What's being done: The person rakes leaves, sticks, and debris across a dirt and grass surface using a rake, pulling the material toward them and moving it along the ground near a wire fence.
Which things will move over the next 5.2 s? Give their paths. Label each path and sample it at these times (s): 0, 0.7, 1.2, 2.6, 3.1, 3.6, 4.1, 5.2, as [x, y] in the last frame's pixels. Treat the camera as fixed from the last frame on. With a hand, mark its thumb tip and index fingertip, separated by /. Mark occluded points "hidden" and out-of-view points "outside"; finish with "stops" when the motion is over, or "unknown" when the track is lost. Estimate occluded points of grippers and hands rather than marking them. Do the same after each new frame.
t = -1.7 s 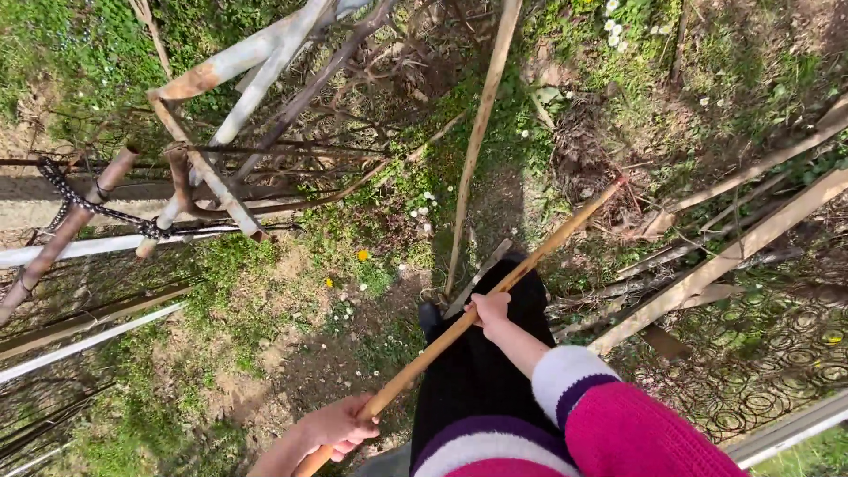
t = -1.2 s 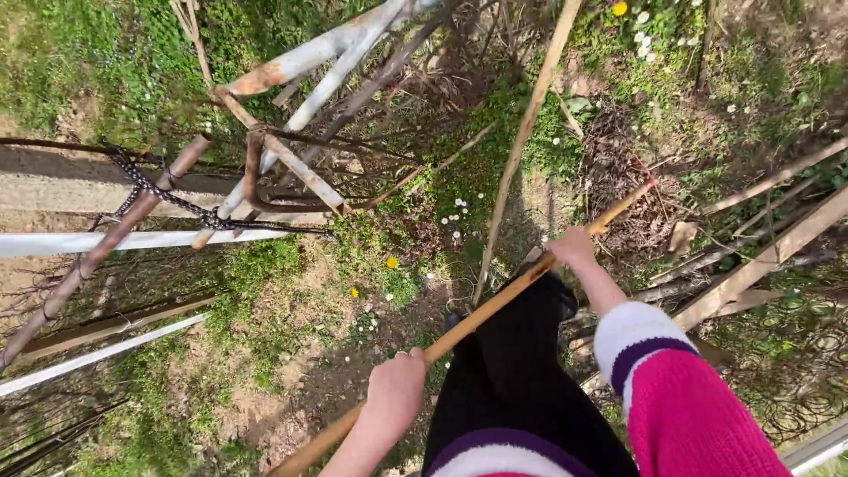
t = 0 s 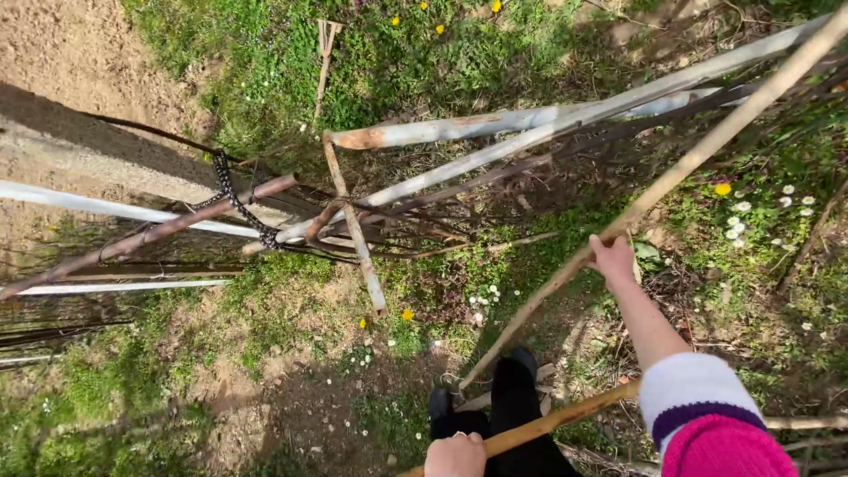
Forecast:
rake with wooden handle and red metal head: [530, 429] outside outside [371, 416] [398, 445] [410, 452] [454, 427] [379, 438]
long pale wooden pole: [636, 209] [522, 289] [392, 217] [304, 184] [333, 107] stops
pile of dry twigs and leaves: [662, 325] [662, 325] [662, 325] [662, 325] [662, 325] [662, 325] [662, 325] [519, 446]
left hand: [471, 449]/[469, 451] outside outside [322, 427]/[332, 414] [306, 462]/[308, 449] outside/[315, 457] [373, 460]/[380, 442] [299, 464]/[287, 470]
right hand: [590, 240]/[594, 243] [579, 241]/[571, 253] [467, 180]/[461, 187] [428, 147]/[432, 140] [462, 442]/[473, 447] [413, 422]/[410, 429] [470, 397]/[472, 403] [376, 428]/[386, 425]

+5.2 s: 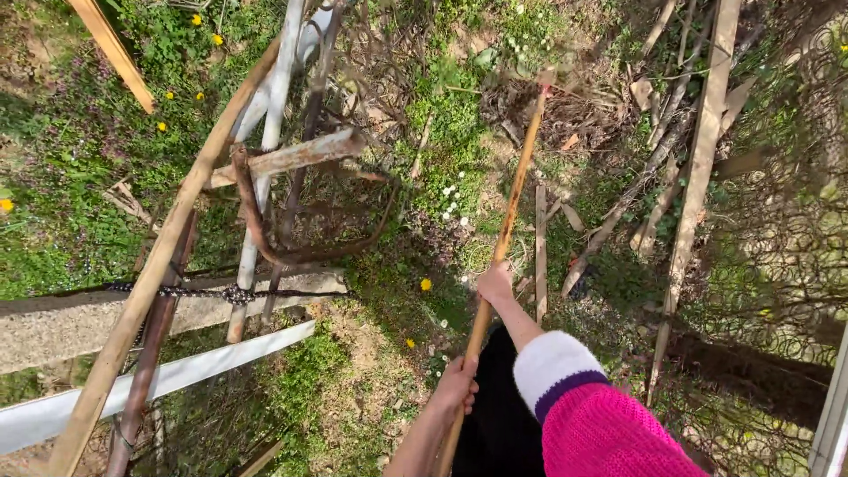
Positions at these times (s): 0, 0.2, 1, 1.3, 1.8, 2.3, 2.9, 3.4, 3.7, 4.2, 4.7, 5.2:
rake with wooden handle and red metal head: [496, 272] [474, 328] [514, 301] [545, 232] [551, 255] [512, 335] [454, 407] [508, 356] [526, 347] [473, 437] outside [420, 416]
pile of dry twigs and leaves: [556, 119] [540, 168] [501, 208] [501, 208] [501, 208] [501, 208] [501, 208] [501, 208] [501, 208] [485, 293] [444, 362] [428, 342]
flat weathered wooden slat: [541, 252] [541, 252] [541, 252] [541, 252] [541, 252] [541, 252] [541, 252] [541, 252] [541, 252] [532, 384] [523, 462] [539, 376]
thin pale stick: hidden hidden [444, 182] [444, 182] [444, 182] [444, 182] [444, 182] [444, 182] [444, 182] [443, 201] [453, 239] [394, 427]
small tan wood chunk: [643, 93] [643, 93] [643, 93] [643, 93] [643, 93] [633, 176] [596, 225] [596, 225] [596, 225] [565, 296] [518, 395] [532, 338]
left hand: [474, 357]/[474, 374] [450, 422]/[453, 433] [493, 369]/[488, 382] [532, 279]/[525, 291] [532, 312]/[521, 325] [485, 424]/[476, 435] outside [491, 410]/[490, 418] [502, 416]/[500, 438] outside outside [406, 468]/outside
right hand: [488, 281]/[491, 274] [458, 330]/[471, 323] [499, 307]/[503, 301] [537, 227]/[548, 226] [547, 249]/[556, 244] [505, 335]/[512, 328] [429, 445]/[445, 435] [501, 350]/[508, 348] [520, 348]/[530, 336] [467, 441]/[473, 434] outside [415, 398]/[423, 394]

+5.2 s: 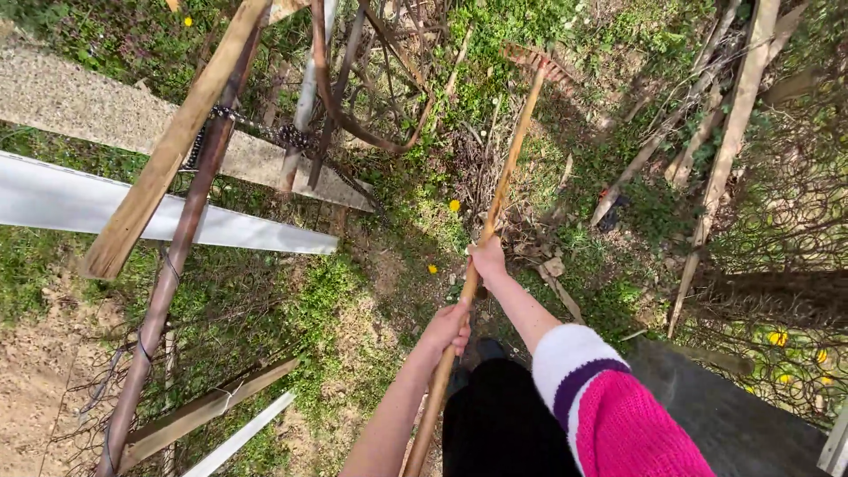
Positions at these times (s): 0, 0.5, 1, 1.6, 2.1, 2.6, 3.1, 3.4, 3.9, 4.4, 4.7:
rake with wooden handle and red metal head: [480, 258] [493, 261] [487, 345] outside outside [464, 418] [462, 398] [440, 449] outside outside outside
pile of dry twigs and leaves: [490, 179] [490, 179] [508, 227] [455, 312] [451, 309] [451, 309] [451, 309] [451, 309] [411, 394] [364, 429] [364, 429]
thin pale stick: [492, 133] [492, 133] [492, 133] [492, 133] [492, 133] [492, 133] [492, 133] [492, 133] [363, 475] hidden hidden
left hand: [469, 297]/[470, 320] [485, 319]/[491, 332] [478, 418]/[482, 447] outside outside outside outside outside outside outside outside
right hand: [471, 249]/[477, 247] [479, 264]/[502, 234] [476, 343]/[497, 310] outside outside [462, 362]/[466, 369] [460, 348]/[470, 341] [447, 405]/[458, 389] outside outside [391, 433]/[401, 422]

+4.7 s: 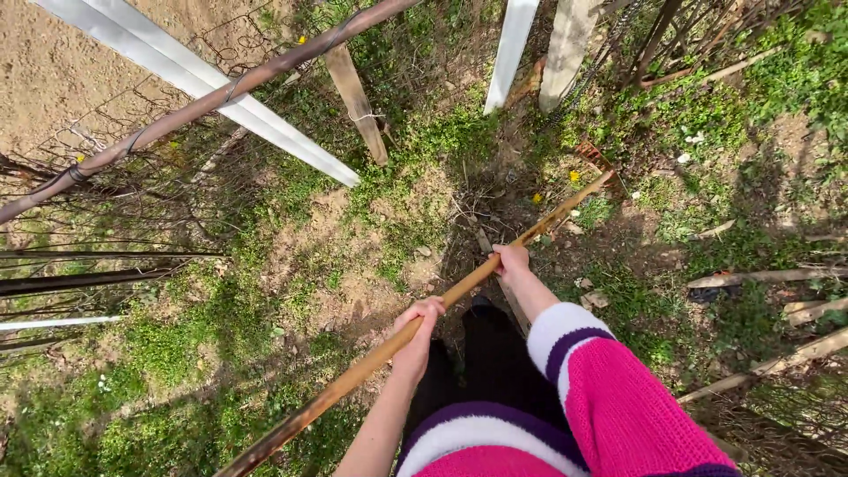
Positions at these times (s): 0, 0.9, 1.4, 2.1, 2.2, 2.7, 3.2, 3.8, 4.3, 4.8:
rake with wooden handle and red metal head: [488, 268] [409, 352] [298, 432] [405, 361] [406, 360] [359, 418] outside [402, 415] [507, 383] [487, 423]
pile of dry twigs and leaves: [488, 212] [466, 243] [391, 293] [410, 280] [410, 280] [394, 298] [337, 357] [381, 308] stops
left hand: [438, 308]/[440, 322] [345, 434]/[342, 441] outside [363, 437]/[370, 449] [370, 433]/[373, 446] outside outside outside [472, 423]/[471, 433] outside
right hand: [492, 245]/[502, 247] [420, 332]/[427, 324] [310, 402]/[323, 385] [412, 322]/[424, 317] [412, 322]/[425, 318] [372, 381]/[377, 376] outside/[282, 474] [418, 369]/[429, 364] [517, 347]/[532, 346] [488, 393]/[501, 390]

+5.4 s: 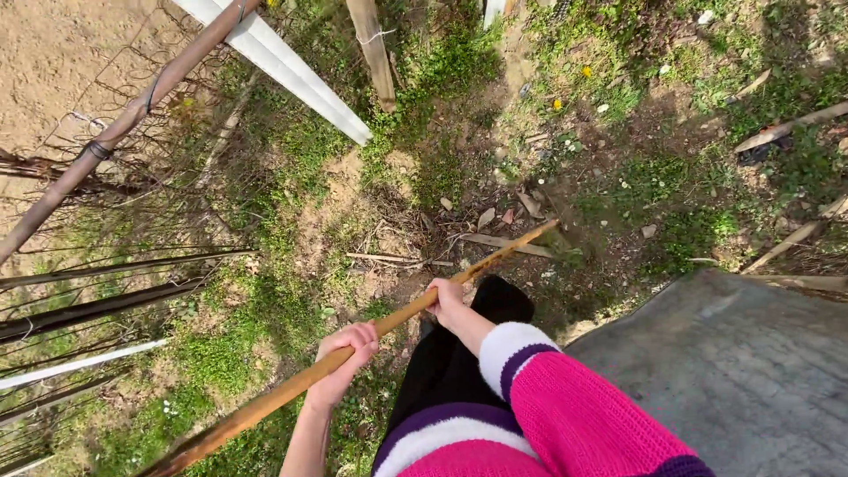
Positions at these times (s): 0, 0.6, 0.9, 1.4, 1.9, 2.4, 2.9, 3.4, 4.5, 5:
rake with wooden handle and red metal head: [432, 297] [295, 348] [329, 328] [476, 225] [457, 273] [340, 362] [219, 430] [240, 392] [239, 399] [159, 476]
pile of dry twigs and leaves: [404, 236] [340, 261] [367, 246] [367, 246] [367, 246] [367, 246] [298, 284] [310, 265] [310, 265] [247, 315]
flat weathered wooden slat: [507, 245] [444, 284] stops
left hand: [379, 345]/[369, 360] [201, 471]/outside [249, 427]/[244, 436] [464, 261]/[461, 273] [431, 327]/[425, 343] [273, 448]/[267, 461] outside outside outside outside
right hand: [430, 286]/[440, 283] [291, 336]/[300, 332] [334, 310]/[342, 307] [478, 203]/[493, 200] [457, 250]/[468, 247] [357, 340]/[369, 330] [247, 399]/[256, 393] [271, 360]/[278, 356] [266, 365]/[273, 359] [199, 440]/[211, 425]

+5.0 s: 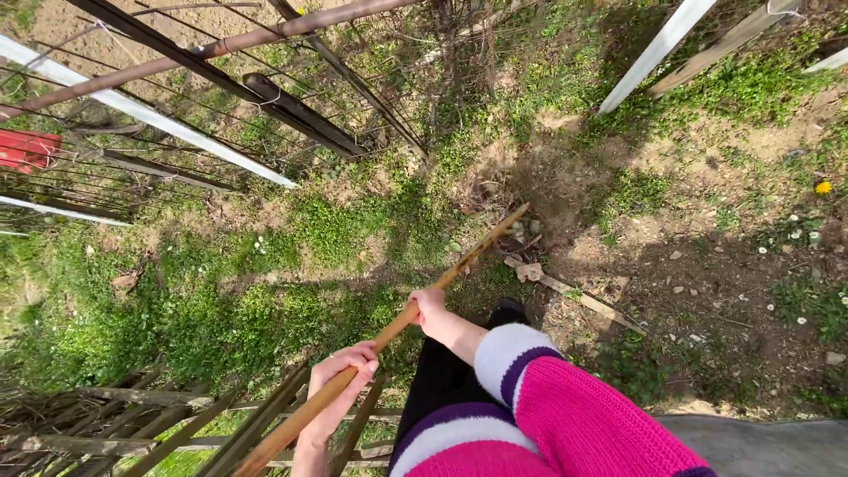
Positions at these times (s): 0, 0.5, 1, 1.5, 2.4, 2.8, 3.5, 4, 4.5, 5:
rake with wooden handle and red metal head: [413, 310] [380, 322] [508, 309] [502, 337] [332, 320] [287, 316] [307, 320] [338, 298] [381, 275] [304, 297]
pile of dry twigs and leaves: [497, 212] [453, 224] [447, 236] [447, 236] [366, 206] [316, 203] [376, 232] stops
flat weathered wooden slat: [578, 295] [578, 295] [578, 295] [578, 295] [426, 230] [347, 204] [414, 215] stops
left hand: [377, 366]/[374, 376] [333, 397]/[338, 402] [471, 336]/[463, 346] [462, 352]/[447, 360] [246, 343]/[251, 358] [205, 360]/[208, 384] [199, 381]/[220, 393] [250, 341]/[268, 363] [325, 310]/[324, 327] [219, 334]/[211, 352]
right hand: [411, 298]/[421, 290] [376, 310]/[385, 307] [514, 294]/[516, 296] [510, 327]/[513, 329] [350, 314]/[357, 312] [298, 316]/[315, 310] [322, 309]/[331, 304] [357, 284]/[366, 283] [401, 255]/[413, 252] [342, 282]/[355, 276]

